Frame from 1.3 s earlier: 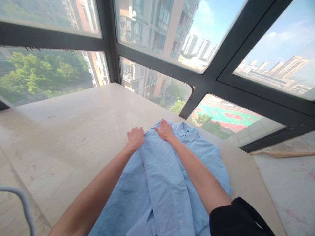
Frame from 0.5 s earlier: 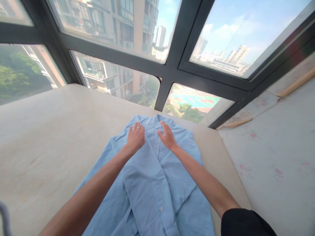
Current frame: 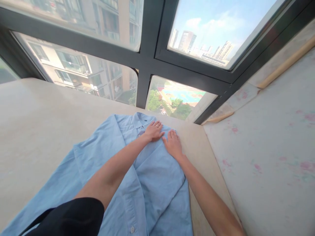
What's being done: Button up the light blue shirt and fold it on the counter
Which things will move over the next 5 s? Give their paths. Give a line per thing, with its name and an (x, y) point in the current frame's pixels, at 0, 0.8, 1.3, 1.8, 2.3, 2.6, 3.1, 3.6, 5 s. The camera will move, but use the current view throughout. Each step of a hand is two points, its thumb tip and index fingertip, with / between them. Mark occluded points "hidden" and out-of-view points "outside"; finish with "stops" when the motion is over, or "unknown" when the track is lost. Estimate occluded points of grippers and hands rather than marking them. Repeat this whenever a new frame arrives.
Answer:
light blue shirt: (129, 178) (127, 184) (121, 206) (118, 221) (120, 219) (119, 220) (120, 221) (119, 222) (121, 219)
left hand: (164, 132)/(163, 125) (160, 132)/(158, 126) (166, 180)/(162, 163) (165, 205)/(161, 183) (165, 202)/(161, 182) stops
right hand: (164, 138)/(168, 131) (164, 138)/(172, 131) (161, 141)/(168, 132) (172, 164)/(176, 154) (188, 170)/(183, 159) (186, 166)/(182, 161) (189, 166)/(186, 165) (185, 161)/(181, 162) (186, 156)/(186, 157)

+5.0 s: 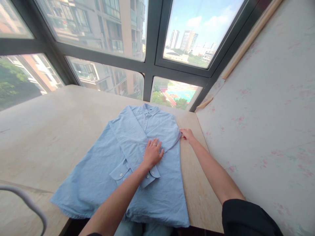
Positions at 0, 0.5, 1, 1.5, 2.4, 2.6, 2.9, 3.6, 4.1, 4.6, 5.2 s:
right hand: (179, 129)/(179, 131) (178, 131)/(179, 131) (171, 133)/(169, 130) (172, 136)/(174, 130) (169, 138)/(171, 130) (163, 142)/(163, 134) (163, 143)/(166, 136) stops

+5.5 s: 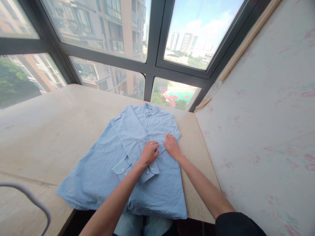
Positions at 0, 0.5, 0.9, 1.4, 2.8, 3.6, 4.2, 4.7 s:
left hand: (158, 149)/(161, 147) (148, 169)/(153, 164) (131, 173)/(130, 167) (133, 176)/(131, 171) (128, 202)/(135, 188) (111, 205)/(129, 187) (115, 208)/(129, 186) (118, 210)/(129, 186)
right hand: (164, 141)/(165, 136) (154, 160)/(148, 152) (135, 174)/(130, 169) (134, 175)/(130, 176) (144, 199)/(140, 182) (153, 211)/(143, 192) (154, 215)/(145, 193) (158, 208)/(148, 198)

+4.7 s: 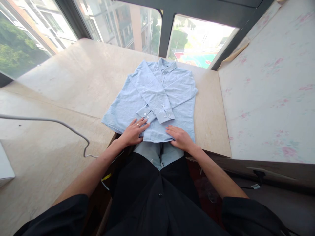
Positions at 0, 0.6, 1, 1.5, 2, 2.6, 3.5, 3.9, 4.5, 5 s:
left hand: (142, 136)/(149, 124) (140, 136)/(150, 124) (141, 135)/(151, 123) (144, 136)/(150, 123) (141, 141)/(151, 125) (148, 139)/(151, 130) (152, 144)/(153, 130) (144, 136)/(154, 127) (144, 134)/(153, 129) (142, 133)/(151, 129)
right hand: (171, 139)/(164, 132) (171, 135)/(165, 130) (172, 144)/(163, 132) (174, 142)/(163, 130) (174, 142)/(164, 128) (174, 142)/(164, 129) (174, 135)/(165, 129) (173, 130)/(165, 126) (173, 144)/(162, 133) (172, 143)/(163, 131)

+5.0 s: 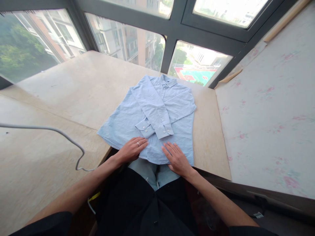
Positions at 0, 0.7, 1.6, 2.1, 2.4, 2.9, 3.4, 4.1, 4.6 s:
light blue shirt: (153, 121) (153, 118) (153, 113) (154, 113) (154, 115) (156, 121) (155, 124) (162, 113) (167, 111)
left hand: (140, 148)/(149, 145) (136, 141)/(147, 137) (138, 137)/(145, 134) (137, 134)/(145, 134) (140, 137)/(147, 138) (140, 144)/(146, 145) (139, 148)/(145, 149) (133, 121)/(136, 125) (154, 91)/(155, 91)
right hand: (170, 161)/(161, 148) (172, 149)/(163, 141) (171, 137)/(162, 135) (167, 139)/(163, 134) (171, 143)/(164, 133) (179, 148)/(172, 147) (179, 152)/(174, 154) (185, 133)/(191, 134) (180, 96)/(182, 98)

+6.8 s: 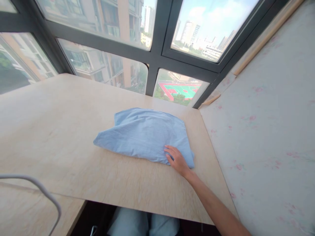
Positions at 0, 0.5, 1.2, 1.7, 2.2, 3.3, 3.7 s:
light blue shirt: (150, 136) (150, 136) (150, 136) (152, 139) (156, 149) (162, 173) (162, 173)
right hand: (167, 154)/(162, 151) (167, 154)/(163, 151) (166, 162)/(163, 151) (168, 164)/(164, 152) (176, 177)/(171, 164) (190, 199)/(182, 187) (185, 177)/(179, 169)

